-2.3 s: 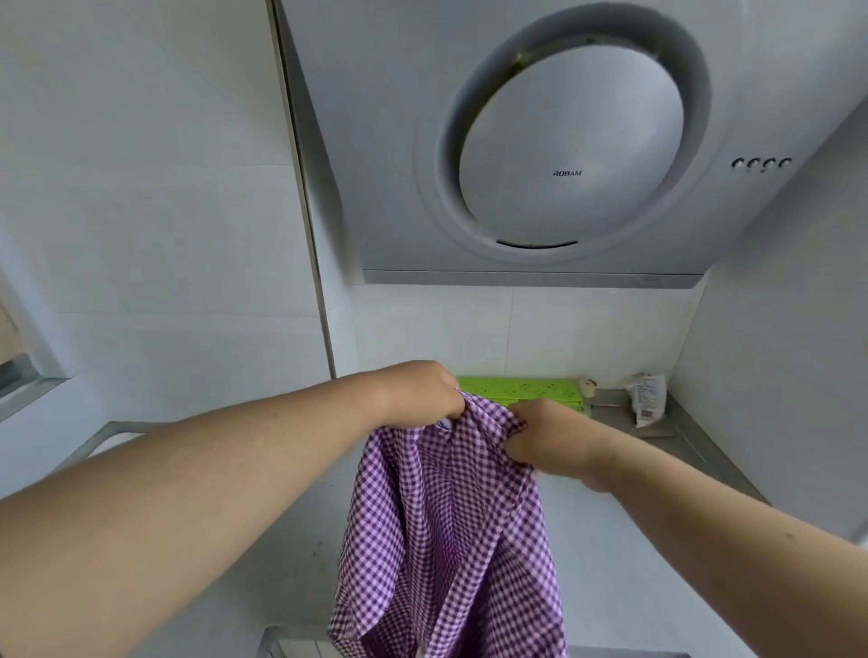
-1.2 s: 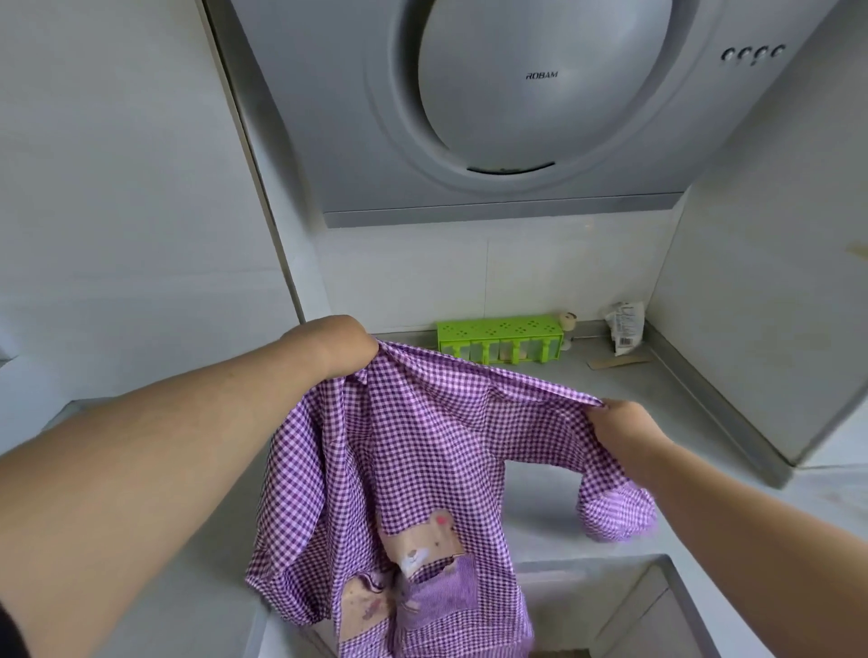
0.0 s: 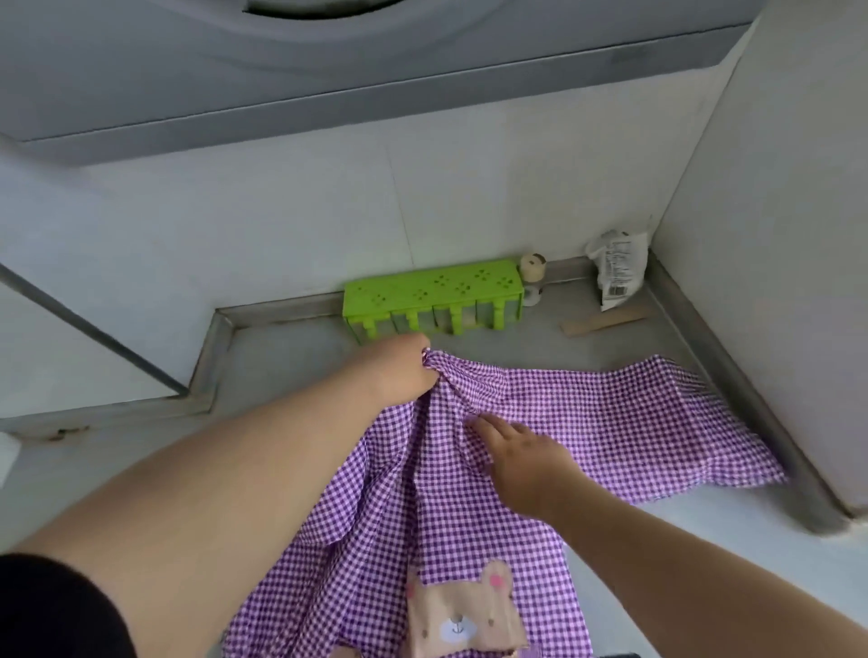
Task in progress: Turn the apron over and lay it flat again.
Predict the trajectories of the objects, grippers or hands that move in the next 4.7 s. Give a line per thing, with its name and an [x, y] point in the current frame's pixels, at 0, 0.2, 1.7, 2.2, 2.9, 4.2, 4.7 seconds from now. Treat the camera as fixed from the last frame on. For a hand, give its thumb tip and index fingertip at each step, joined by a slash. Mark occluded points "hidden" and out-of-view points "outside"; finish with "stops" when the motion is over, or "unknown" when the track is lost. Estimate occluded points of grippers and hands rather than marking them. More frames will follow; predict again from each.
purple gingham long-sleeved apron: [441, 509] [423, 515] [405, 509] [419, 503] [404, 507] [389, 521] [372, 513]
left hand: [428, 371]/[420, 358] [380, 381]/[389, 356] [309, 392]/[310, 375] [389, 400]/[382, 399] [299, 461]/[301, 430] [215, 563]/[193, 519] [151, 484]/[158, 494]
right hand: [491, 459]/[473, 412] [470, 470]/[481, 423] [438, 462]/[396, 396] [432, 470]/[420, 393] [432, 453]/[386, 376] [364, 511]/[366, 420] [360, 507]/[365, 418]

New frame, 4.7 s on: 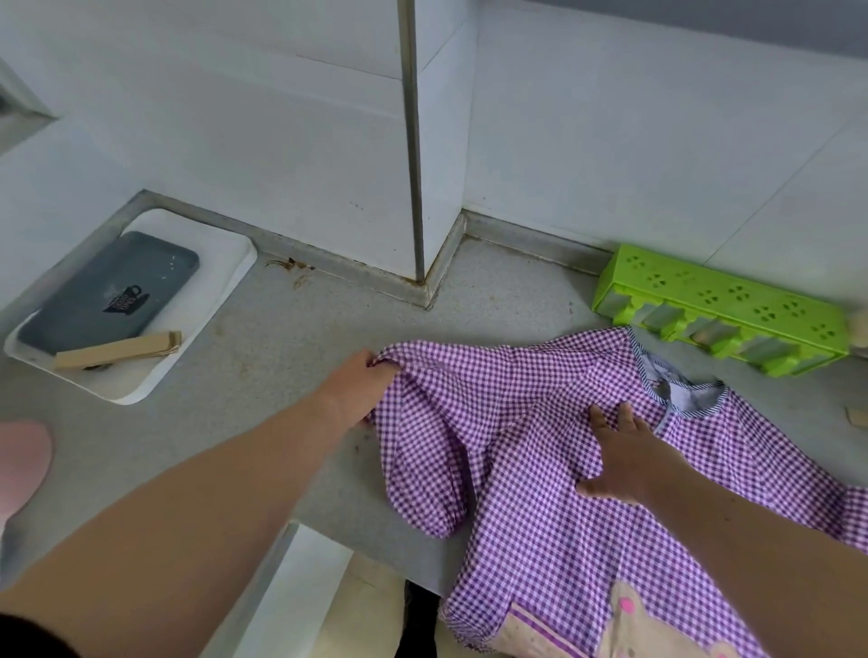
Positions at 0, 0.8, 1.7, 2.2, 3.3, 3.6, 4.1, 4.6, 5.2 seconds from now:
purple gingham long-sleeved apron: [610, 509] [612, 503] [605, 502] [611, 496] [621, 492] [633, 483] [638, 488] [633, 489] [630, 484]
left hand: [401, 364]/[394, 372] [347, 411]/[364, 359] [397, 386]/[390, 350] [480, 448]/[451, 460] [454, 440]/[442, 443] [505, 506]/[499, 497] [474, 614]/[475, 573] [459, 541]/[423, 543] [466, 464]/[439, 403]
right hand: [570, 485]/[597, 397] [569, 482]/[597, 397] [567, 479]/[596, 395] [574, 478]/[618, 415] [584, 492]/[622, 419] [591, 485]/[624, 411] [595, 484]/[627, 409] [594, 484]/[625, 408] [596, 494]/[625, 410]

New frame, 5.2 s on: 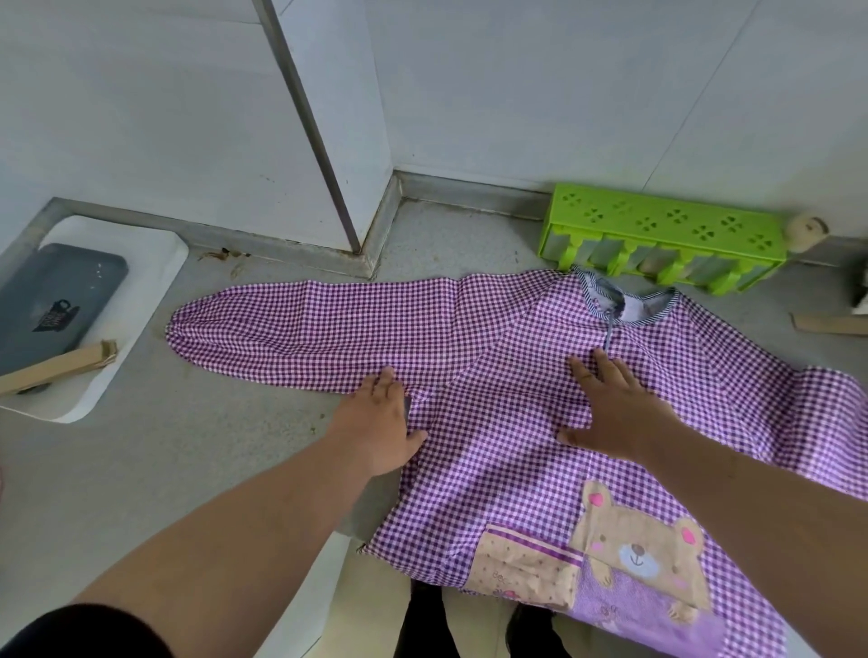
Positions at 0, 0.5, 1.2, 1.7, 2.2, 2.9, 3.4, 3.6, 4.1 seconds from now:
purple gingham long-sleeved apron: [583, 421] [575, 416] [576, 434] [578, 435] [588, 439] [588, 435] [585, 437] [588, 438] [591, 441]
left hand: [424, 427]/[392, 372] [424, 430]/[425, 350] [525, 497]/[555, 395] [535, 504]/[565, 395] [537, 505]/[565, 396] [535, 507]/[565, 397] [533, 503]/[565, 396] [534, 505]/[565, 396] [504, 442]/[493, 395]
right hand: [551, 436]/[574, 350] [564, 450]/[578, 352] [715, 496]/[729, 433] [758, 556]/[749, 533] [780, 570]/[752, 558] [784, 568]/[781, 543] [795, 628]/[780, 601] [807, 633]/[806, 623] [588, 487]/[617, 413]

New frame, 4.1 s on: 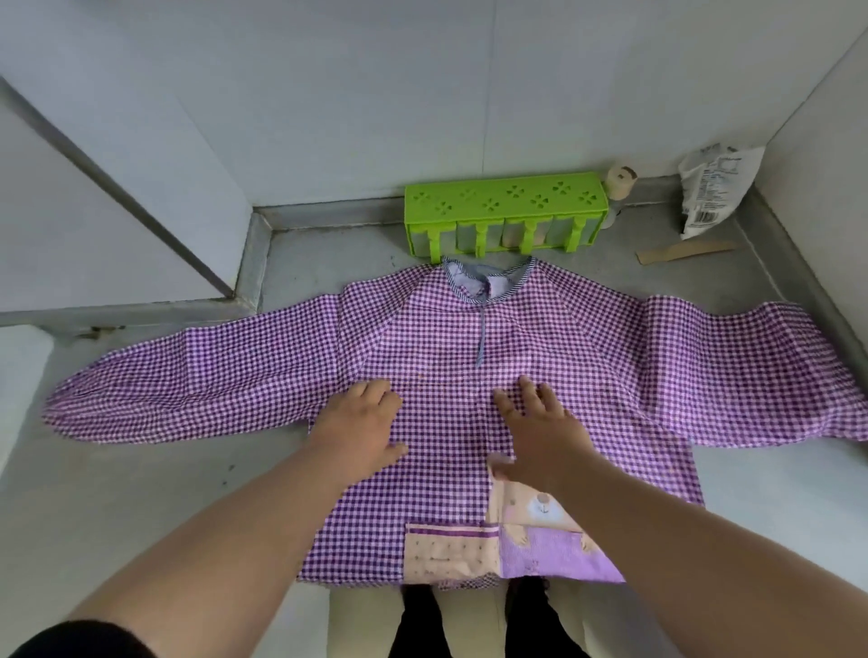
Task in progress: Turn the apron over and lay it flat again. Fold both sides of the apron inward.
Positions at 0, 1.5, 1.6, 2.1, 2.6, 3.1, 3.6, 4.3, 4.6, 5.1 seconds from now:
purple gingham long-sleeved apron: [481, 414] [462, 405] [460, 405] [467, 411] [469, 408] [465, 407] [457, 412] [432, 416] [418, 413] [441, 424]
left hand: [403, 441]/[387, 399] [298, 575]/[296, 586] [289, 572]/[280, 594] [370, 435]/[370, 362] [380, 441]/[362, 356] [379, 414]/[356, 338] [259, 398]/[235, 374] [155, 438]/[116, 476] [122, 396]/[121, 398] [372, 411]/[374, 347]
right hand: [486, 457]/[500, 382] [475, 444]/[486, 362] [473, 443]/[486, 360] [498, 427]/[502, 353] [507, 420]/[508, 340] [466, 397]/[453, 337] [394, 398]/[393, 328] [389, 402]/[384, 332] [387, 403]/[382, 330] [427, 361]/[424, 341]

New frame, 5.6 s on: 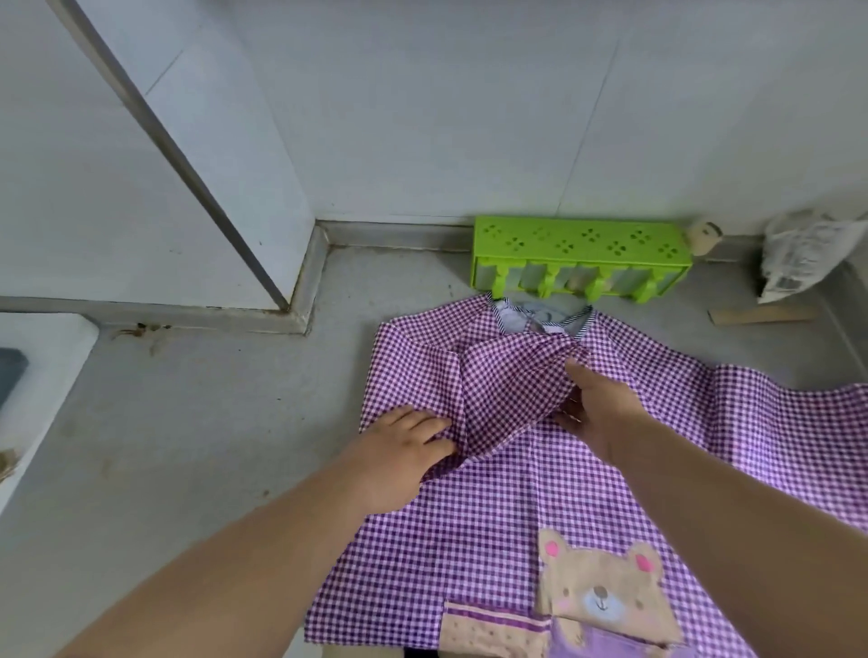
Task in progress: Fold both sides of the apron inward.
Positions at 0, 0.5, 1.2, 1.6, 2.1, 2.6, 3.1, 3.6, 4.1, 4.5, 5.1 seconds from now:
purple gingham long-sleeved apron: [529, 482] [538, 480] [534, 472] [533, 467] [534, 472] [545, 490] [545, 492] [462, 454] [465, 459] [466, 460] [472, 465]
left hand: [419, 466]/[457, 432] [426, 480]/[472, 411] [430, 486]/[486, 432] [430, 486]/[487, 433] [420, 421]/[400, 380] [420, 432]/[390, 374] [410, 409]/[404, 407] [336, 403]/[299, 368] [418, 451]/[421, 390] [430, 439]/[425, 384] [470, 442]/[526, 416]
right hand: [566, 366]/[557, 375] [659, 425]/[674, 437] [541, 340]/[560, 363] [561, 268]/[563, 254] [572, 402]/[598, 343] [653, 387]/[640, 372] [555, 445]/[585, 389] [472, 407]/[492, 347] [561, 404]/[549, 391] [572, 426]/[564, 411] [630, 438]/[634, 423]

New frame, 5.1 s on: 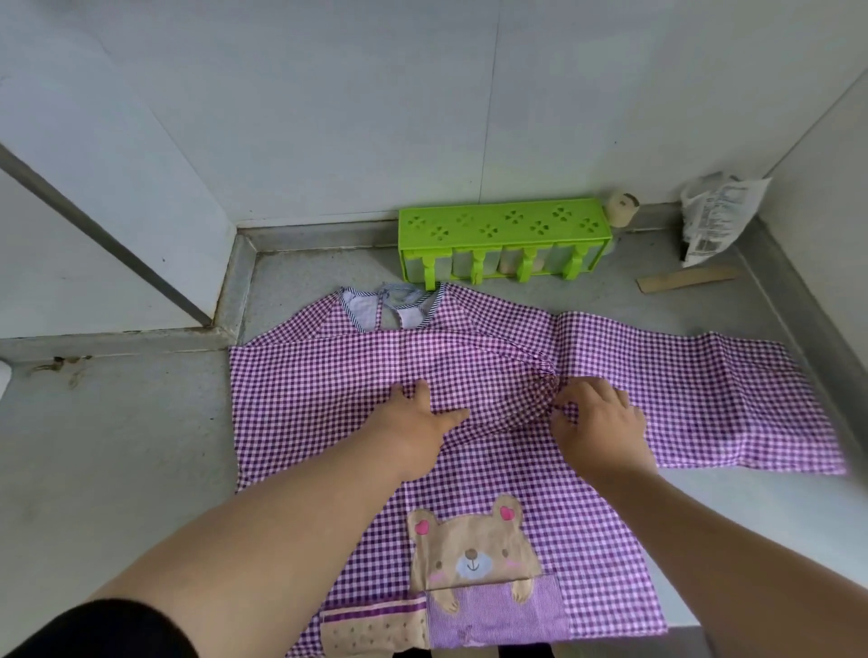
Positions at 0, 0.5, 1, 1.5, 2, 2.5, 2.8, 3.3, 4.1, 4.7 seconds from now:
purple gingham long-sleeved apron: [414, 461] [428, 463] [433, 462] [418, 462] [400, 467] [401, 468] [400, 467] [392, 470] [401, 437] [396, 439]
left hand: [410, 438]/[466, 405] [419, 436]/[471, 405] [422, 440]/[473, 405] [416, 425]/[403, 420] [315, 406]/[328, 417] [266, 408]/[268, 401] [243, 425]/[233, 431] [262, 429]/[257, 404] [330, 417]/[316, 366] [321, 439]/[327, 390]
right hand: [564, 415]/[569, 399] [745, 440]/[740, 445] [734, 398]/[730, 388] [468, 394]/[450, 388] [433, 465]/[451, 383] [419, 475]/[449, 381] [431, 449]/[440, 375] [448, 440]/[436, 380] [455, 413]/[446, 349] [424, 442]/[407, 379]

